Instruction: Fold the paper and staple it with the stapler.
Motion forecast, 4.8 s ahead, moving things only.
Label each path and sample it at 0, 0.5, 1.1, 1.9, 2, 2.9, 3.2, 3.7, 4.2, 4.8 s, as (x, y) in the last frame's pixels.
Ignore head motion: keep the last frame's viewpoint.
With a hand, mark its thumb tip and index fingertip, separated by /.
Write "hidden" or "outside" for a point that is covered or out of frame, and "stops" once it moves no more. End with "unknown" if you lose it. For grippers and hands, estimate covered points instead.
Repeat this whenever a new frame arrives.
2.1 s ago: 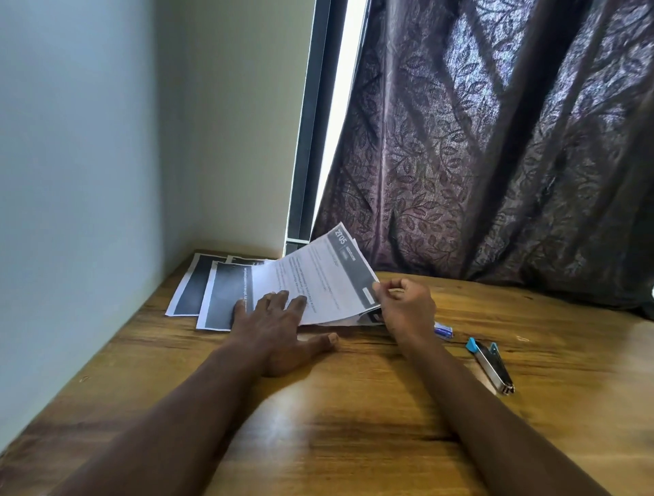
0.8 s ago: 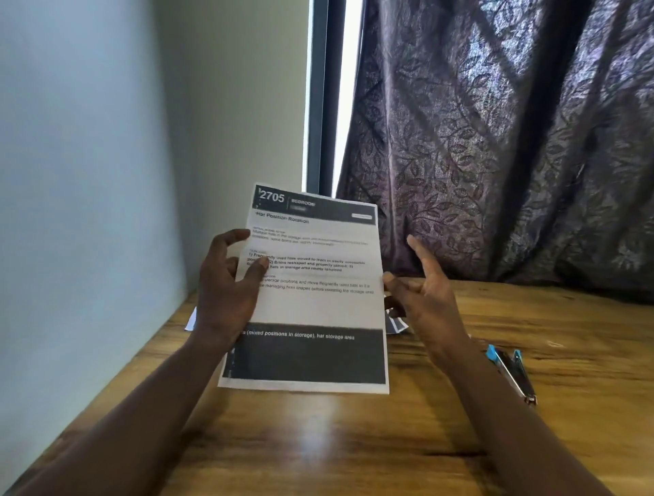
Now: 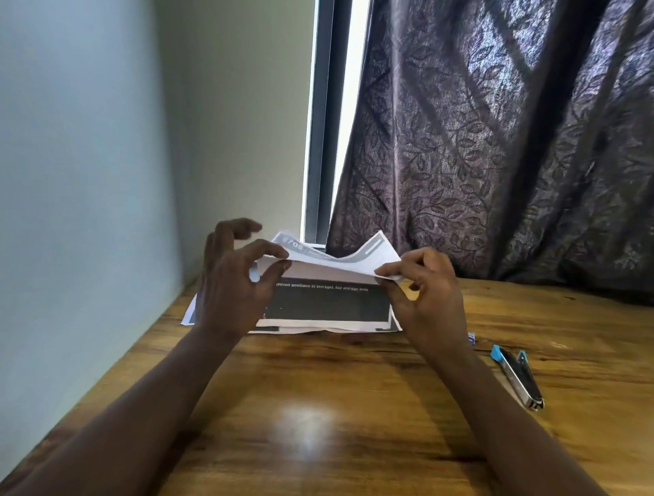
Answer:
printed sheet numbered 2705: (329, 284) (346, 294) (344, 363) (351, 367) (350, 369) (337, 370) stops
left hand: (285, 267)/(282, 254) (313, 287)/(318, 278) (338, 400)/(323, 378) (354, 408)/(337, 379) (344, 407)/(323, 373) (321, 382)/(298, 347) (329, 393)/(320, 354) stops
right hand: (383, 280)/(382, 269) (384, 291)/(375, 269) (363, 403)/(350, 354) (352, 387)/(346, 350) (351, 388)/(347, 351) (354, 392)/(345, 357) (334, 405)/(340, 356) (354, 403)/(351, 357) (387, 401)/(371, 366) (378, 385)/(370, 339)

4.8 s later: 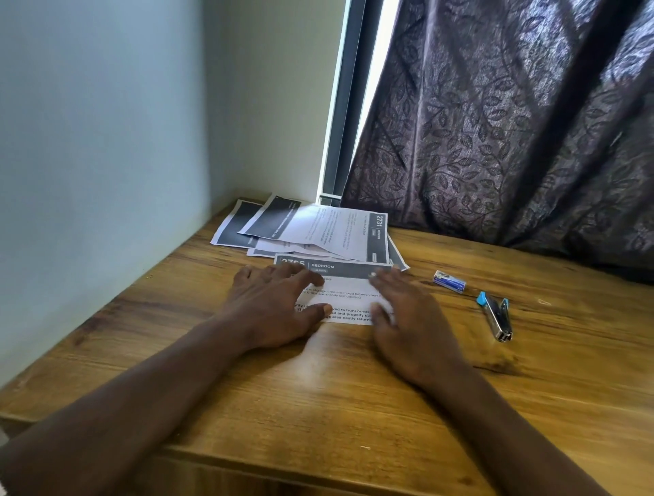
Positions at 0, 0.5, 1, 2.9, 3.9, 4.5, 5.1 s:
printed sheet numbered 2705: (337, 289) (329, 289) (337, 285) (373, 325) (373, 324) (378, 325) (380, 324)
metal stapler with blue tips: (496, 316) (496, 316) (496, 316) (496, 316) (444, 211) (347, 244) (349, 247)
left hand: (332, 304)/(325, 276) (330, 304)/(324, 271) (365, 320)/(357, 271) (413, 250)/(427, 240) (438, 217)/(442, 221) (355, 239)/(354, 253) (354, 250)/(351, 259)
right hand: (370, 301)/(369, 267) (344, 283)/(352, 259) (360, 282)/(373, 260) (365, 283)/(358, 280) (364, 280)/(357, 273) (364, 275)/(362, 279) (363, 276)/(360, 278)

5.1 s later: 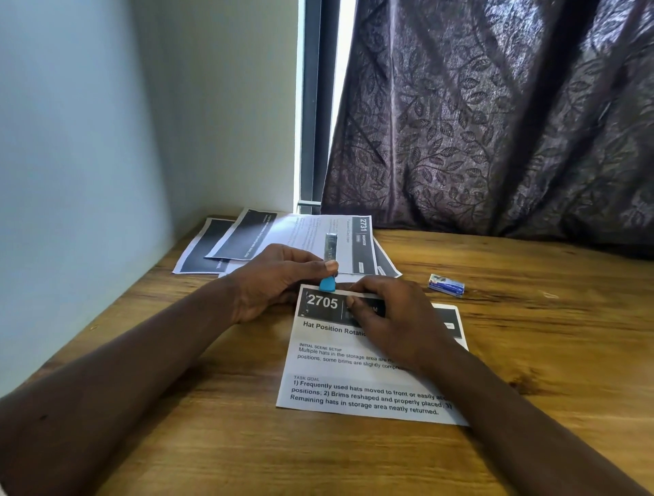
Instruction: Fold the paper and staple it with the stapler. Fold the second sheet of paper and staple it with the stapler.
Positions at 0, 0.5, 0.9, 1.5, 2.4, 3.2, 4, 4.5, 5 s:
printed sheet numbered 2705: (374, 350) (375, 352) (372, 351) (377, 354) (445, 320) (535, 286) (552, 296) stops
metal stapler with blue tips: (330, 262) (331, 267) (332, 266) (310, 262) hidden (306, 293) stops
left hand: (334, 268)/(334, 276) (337, 271)/(334, 281) (340, 272)/(331, 281) (320, 268)/(305, 271) (362, 267)/(370, 268) (411, 364)/(412, 306) (410, 361)/(409, 312) (406, 355)/(400, 328) (405, 354)/(403, 315)
right hand: (349, 296)/(346, 298) (348, 297)/(345, 295) (346, 296)/(344, 294) (347, 300)/(346, 295) (528, 286)/(520, 293) (608, 270)/(608, 269) (499, 248)/(491, 233) (355, 234)/(385, 237) (341, 254)/(374, 254)

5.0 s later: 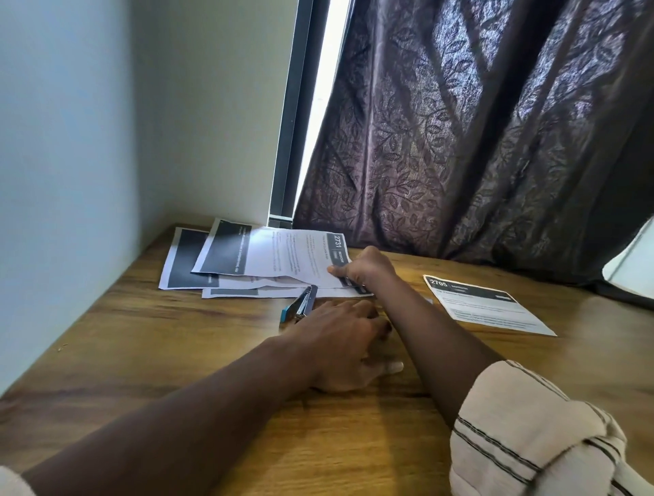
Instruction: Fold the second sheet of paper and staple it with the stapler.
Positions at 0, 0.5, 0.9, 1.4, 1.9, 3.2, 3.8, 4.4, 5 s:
printed sheet numbered 2731: (278, 256) (300, 255) (391, 193) (432, 252) (386, 221) (442, 264) (416, 298) (439, 313) (425, 335)
left hand: (401, 362)/(391, 328) (402, 359)/(397, 327) (403, 313)/(409, 268) (364, 200)/(356, 166) (319, 193)/(295, 148) (359, 234)/(357, 234) (383, 269)/(378, 261) (359, 300)/(365, 295) (407, 351)/(389, 342)
right hand: (321, 270)/(350, 271) (351, 266)/(364, 259) (449, 188)/(455, 184) (501, 152)/(499, 137) (452, 212)/(470, 153) (482, 214)/(486, 207) (399, 263)/(397, 257) (494, 315)/(495, 319) (406, 346)/(397, 324)

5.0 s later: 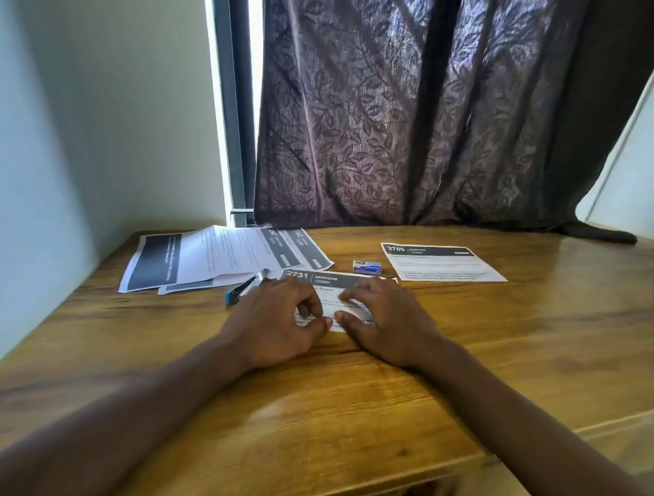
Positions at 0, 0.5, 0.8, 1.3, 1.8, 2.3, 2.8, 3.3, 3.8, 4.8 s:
printed sheet numbered 2731: (332, 300) (333, 300) (323, 299) (325, 296) (336, 299) (339, 302) (335, 300) (340, 304) (321, 314) (311, 321)
metal stapler with blue tips: (248, 287) (248, 287) (248, 287) (248, 287) (248, 287) (248, 287) (248, 287) (247, 282) (225, 244) (236, 258)
left hand: (334, 317)/(320, 312) (301, 318)/(287, 319) (266, 316)/(266, 308) (307, 311)/(294, 288) (302, 310)/(290, 296) (303, 313)/(290, 298) (304, 309)/(289, 292) (264, 288)/(248, 260) (219, 243)/(224, 242) (250, 256)/(242, 255)
right hand: (337, 313)/(338, 294) (332, 312)/(340, 290) (333, 310)/(341, 291) (324, 318)/(331, 286) (370, 315)/(349, 290) (428, 312)/(409, 291) (304, 269)/(313, 261) (299, 273)/(312, 264) (284, 270)/(282, 269) (263, 286)/(263, 277)

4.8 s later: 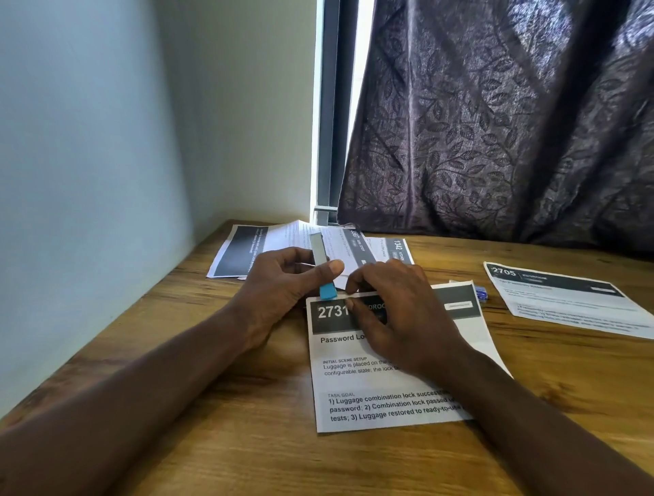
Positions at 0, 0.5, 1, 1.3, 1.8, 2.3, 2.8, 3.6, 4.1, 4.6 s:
printed sheet numbered 2731: (399, 353) (397, 357) (394, 359) (393, 358) (393, 368) (389, 366) (387, 371) (391, 367) (388, 362) (378, 373)
metal stapler with blue tips: (322, 265) (323, 267) (325, 277) (323, 277) (323, 273) (327, 283) (328, 283) (341, 271) (346, 266) (330, 259)
left hand: (338, 265)/(327, 261) (335, 260)/(330, 263) (341, 274)/(332, 275) (342, 274)/(328, 277) (342, 266)/(330, 279) (345, 270)/(335, 285) (348, 270)/(328, 281) (349, 278)/(352, 267) (343, 265)/(347, 274) (333, 253)/(339, 275)
right hand: (346, 301)/(347, 291) (349, 301)/(346, 293) (346, 299)/(343, 291) (344, 300)/(341, 283) (346, 306)/(340, 288) (341, 299)/(343, 287) (327, 314)/(341, 282) (348, 279)/(357, 259) (353, 277)/(366, 268) (337, 283)/(350, 284)

